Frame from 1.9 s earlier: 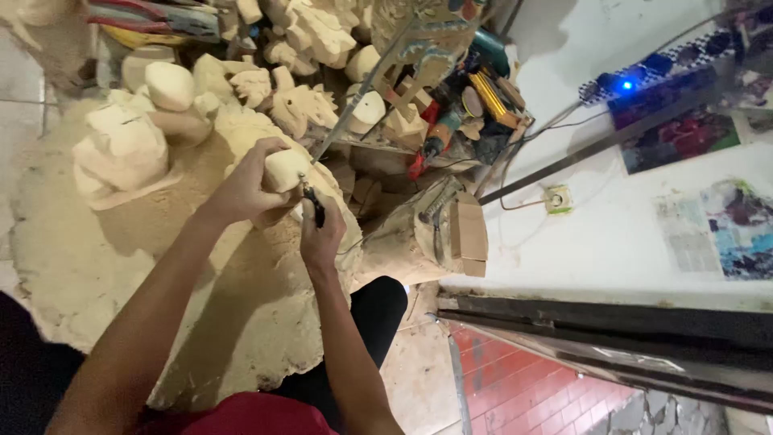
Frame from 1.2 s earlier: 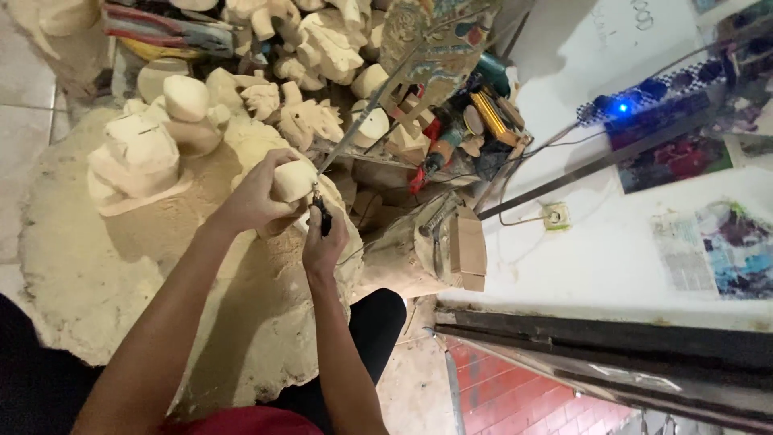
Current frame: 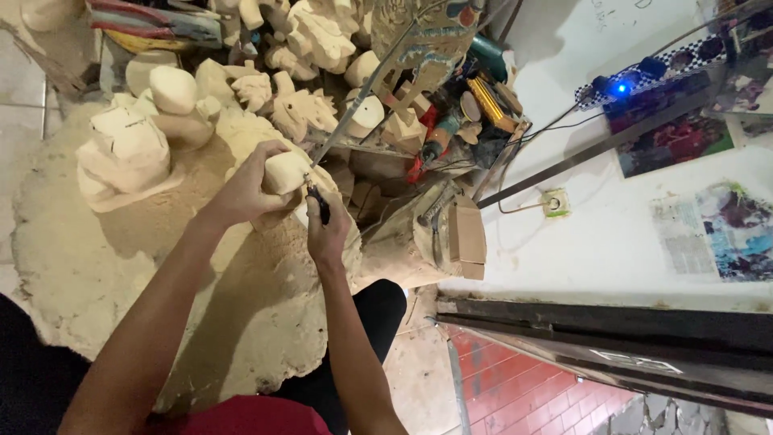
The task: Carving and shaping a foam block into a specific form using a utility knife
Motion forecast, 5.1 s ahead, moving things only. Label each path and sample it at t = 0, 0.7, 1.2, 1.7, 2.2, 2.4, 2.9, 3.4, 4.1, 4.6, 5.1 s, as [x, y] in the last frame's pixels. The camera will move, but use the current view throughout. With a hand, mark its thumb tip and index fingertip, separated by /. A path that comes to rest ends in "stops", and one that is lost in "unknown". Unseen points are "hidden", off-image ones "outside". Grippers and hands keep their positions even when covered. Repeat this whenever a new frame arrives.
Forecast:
left hand: [293, 199]/[288, 148] [291, 200]/[287, 151] [290, 198]/[285, 148] [291, 201]/[286, 151] [263, 200]/[290, 158] [278, 203]/[304, 157] [300, 206]/[268, 147] [285, 198]/[282, 137] [298, 193]/[281, 138] stops

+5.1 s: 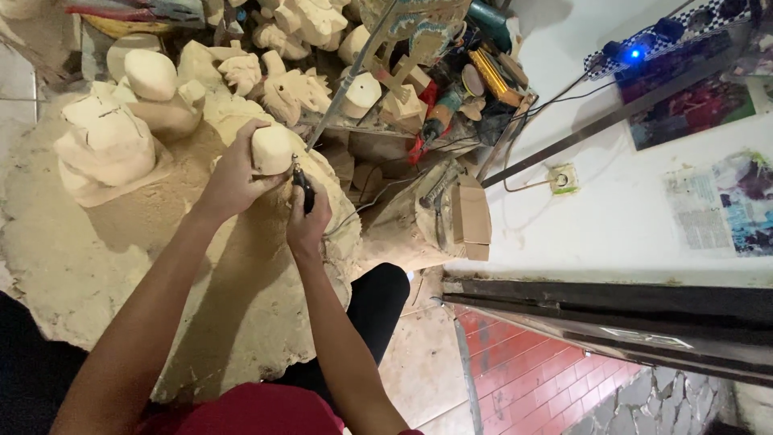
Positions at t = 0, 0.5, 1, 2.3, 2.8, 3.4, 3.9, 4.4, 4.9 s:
left hand: [291, 179]/[268, 122] [292, 177]/[268, 122] [290, 180]/[268, 123] [285, 179]/[269, 120] [286, 179]/[269, 122] [283, 183]/[268, 122] [283, 197]/[273, 124] [277, 190]/[265, 122] [283, 190]/[267, 125]

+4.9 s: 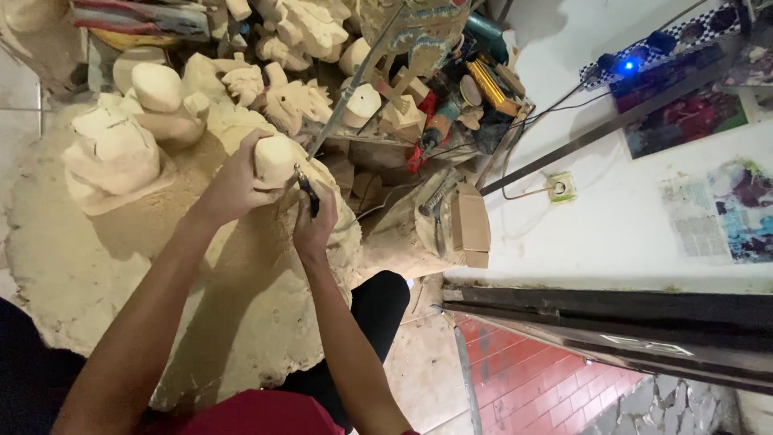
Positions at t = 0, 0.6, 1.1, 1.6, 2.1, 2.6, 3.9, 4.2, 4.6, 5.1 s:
left hand: [285, 199]/[271, 135] [284, 201]/[271, 137] [283, 199]/[271, 136] [281, 199]/[270, 137] [281, 205]/[270, 138] [284, 208]/[264, 138] [283, 180]/[270, 131] [283, 184]/[277, 124] [287, 183]/[285, 127] [288, 184]/[288, 129]
right hand: [306, 188]/[312, 181] [303, 192]/[310, 182] [308, 188]/[315, 179] [305, 192]/[313, 182] [292, 198]/[301, 189] [293, 199]/[304, 188] [297, 193]/[307, 183] [299, 188]/[311, 179] [309, 184]/[320, 174] [309, 185]/[317, 175]

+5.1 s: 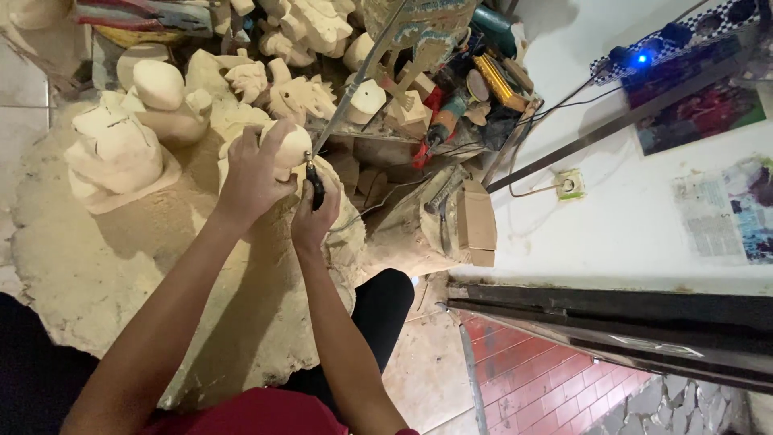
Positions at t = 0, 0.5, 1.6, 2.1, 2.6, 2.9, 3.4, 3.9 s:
left hand: [292, 180]/[292, 123] [290, 177]/[286, 120] [278, 188]/[286, 122] stops

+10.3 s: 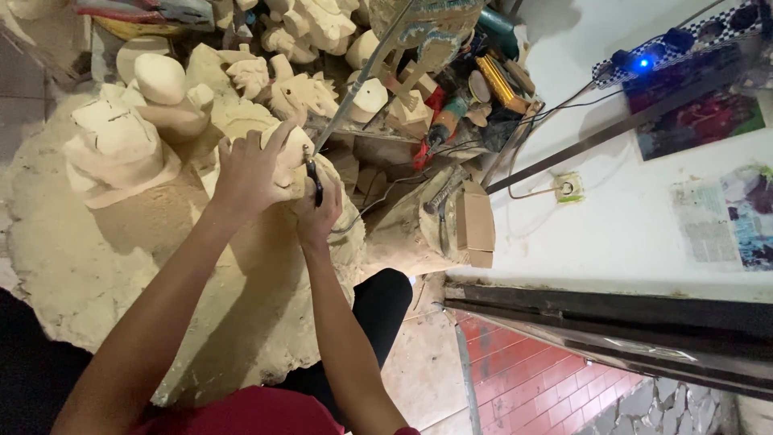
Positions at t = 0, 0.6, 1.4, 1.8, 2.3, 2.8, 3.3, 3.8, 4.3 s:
black rotary carving tool: [314, 179] [320, 176] [312, 182] [320, 176] [315, 179] [312, 181] [312, 181] [299, 187] [318, 192]
left hand: [292, 193]/[291, 122] [282, 184]/[285, 120] [284, 192]/[287, 120] [282, 186]/[286, 121] [282, 192]/[286, 120] [281, 192]/[286, 119] [282, 191]/[284, 120] [284, 192]/[286, 118] [283, 207]/[279, 122]
right hand: [307, 175]/[316, 166] [314, 173]/[323, 166] [307, 178]/[316, 170] [317, 173]/[325, 163] [309, 176]/[320, 168] [306, 177]/[316, 169] [305, 178]/[315, 171] [298, 185]/[304, 176] [318, 187]/[322, 175]

